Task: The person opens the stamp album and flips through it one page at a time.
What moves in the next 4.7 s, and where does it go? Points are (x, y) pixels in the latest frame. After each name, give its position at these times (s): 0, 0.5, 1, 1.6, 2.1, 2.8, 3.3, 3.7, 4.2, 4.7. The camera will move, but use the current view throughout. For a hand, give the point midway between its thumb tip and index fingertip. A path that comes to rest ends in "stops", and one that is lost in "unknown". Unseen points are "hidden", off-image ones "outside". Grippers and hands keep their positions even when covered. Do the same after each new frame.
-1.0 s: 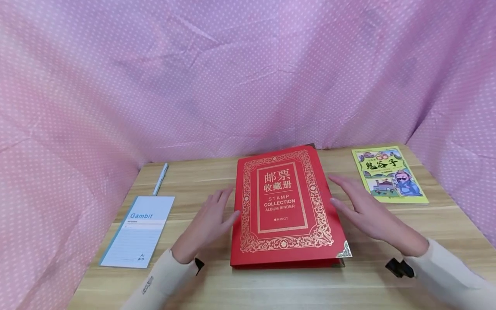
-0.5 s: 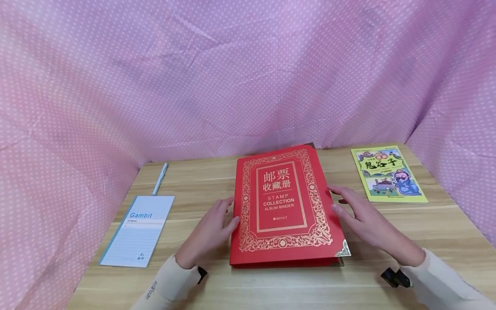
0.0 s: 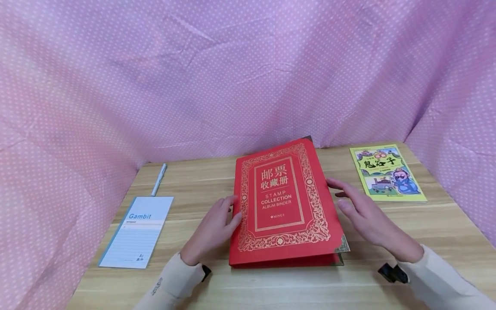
red stamp album binder with black pages: (282, 203) (290, 199) (284, 205) (276, 209) (268, 212) (251, 213) (255, 213) (264, 210) (270, 210) (270, 209)
left hand: (239, 210) (246, 203) (256, 163) (263, 158) (241, 160) (166, 178) (151, 202) (172, 213) (190, 221) (196, 227)
right hand: (331, 191) (338, 168) (315, 163) (291, 177) (288, 181) (323, 209) (337, 225) (347, 222) (347, 219) (344, 218)

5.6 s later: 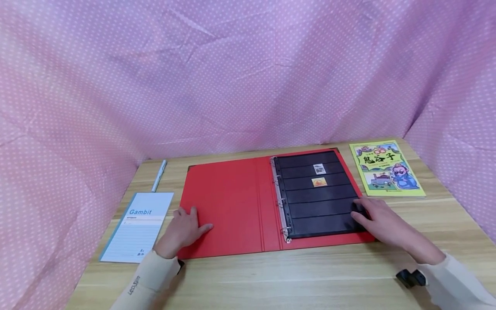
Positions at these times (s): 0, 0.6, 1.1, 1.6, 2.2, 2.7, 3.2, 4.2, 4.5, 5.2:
left hand: (198, 224) (198, 222) (198, 222) (198, 223) (198, 223) (198, 223) (198, 223) (192, 193) (199, 184) (230, 212)
right hand: (351, 209) (349, 208) (349, 206) (343, 201) (333, 193) (332, 179) (327, 171) (288, 197) (274, 224) (272, 223)

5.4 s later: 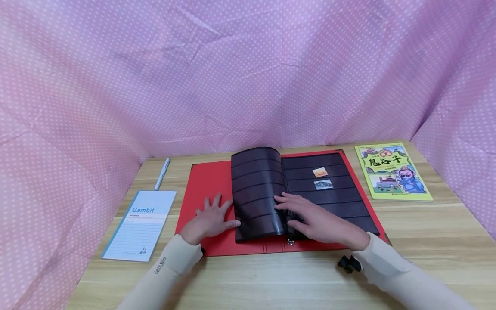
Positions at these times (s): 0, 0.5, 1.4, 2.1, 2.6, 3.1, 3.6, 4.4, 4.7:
left hand: (233, 215) (231, 210) (226, 217) (221, 217) (219, 219) stops
right hand: (280, 218) (285, 205) (279, 207) (270, 207) (273, 206) (336, 201) (349, 212) (351, 198) (345, 195)

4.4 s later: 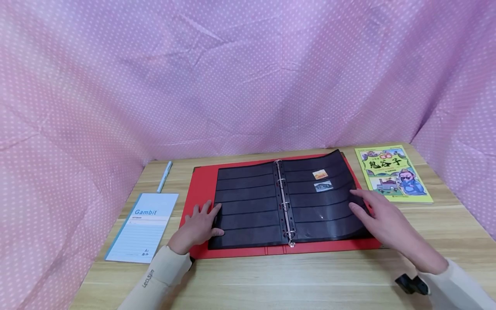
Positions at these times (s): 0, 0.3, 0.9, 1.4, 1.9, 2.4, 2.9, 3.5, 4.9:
left hand: (218, 222) (218, 222) (218, 222) (218, 222) (212, 205) (219, 191) (233, 217) (231, 216) (216, 225)
right hand: (351, 199) (344, 195) (337, 176) (318, 174) (288, 204) (272, 229) (279, 223) (285, 211) (270, 215)

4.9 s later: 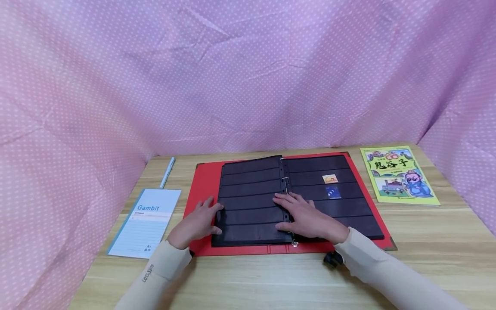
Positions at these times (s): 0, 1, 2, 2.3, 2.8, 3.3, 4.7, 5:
left hand: (219, 223) (218, 224) (218, 224) (218, 224) (218, 225) (218, 225) (215, 195) (233, 207)
right hand: (273, 214) (356, 223) (353, 215) (346, 209) (343, 193) (335, 184) (281, 234) (278, 237)

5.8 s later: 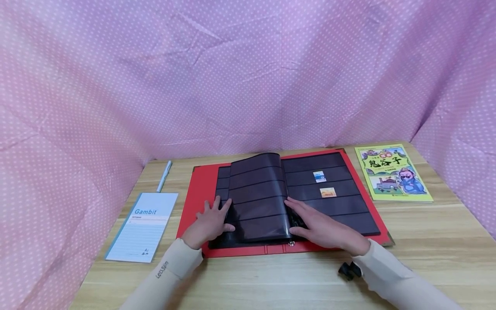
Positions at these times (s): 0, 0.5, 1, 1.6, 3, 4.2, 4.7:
left hand: (229, 217) (221, 218) (215, 223) unknown
right hand: (286, 216) (276, 218) (277, 213) (346, 223) (354, 213) (355, 206) (342, 203)

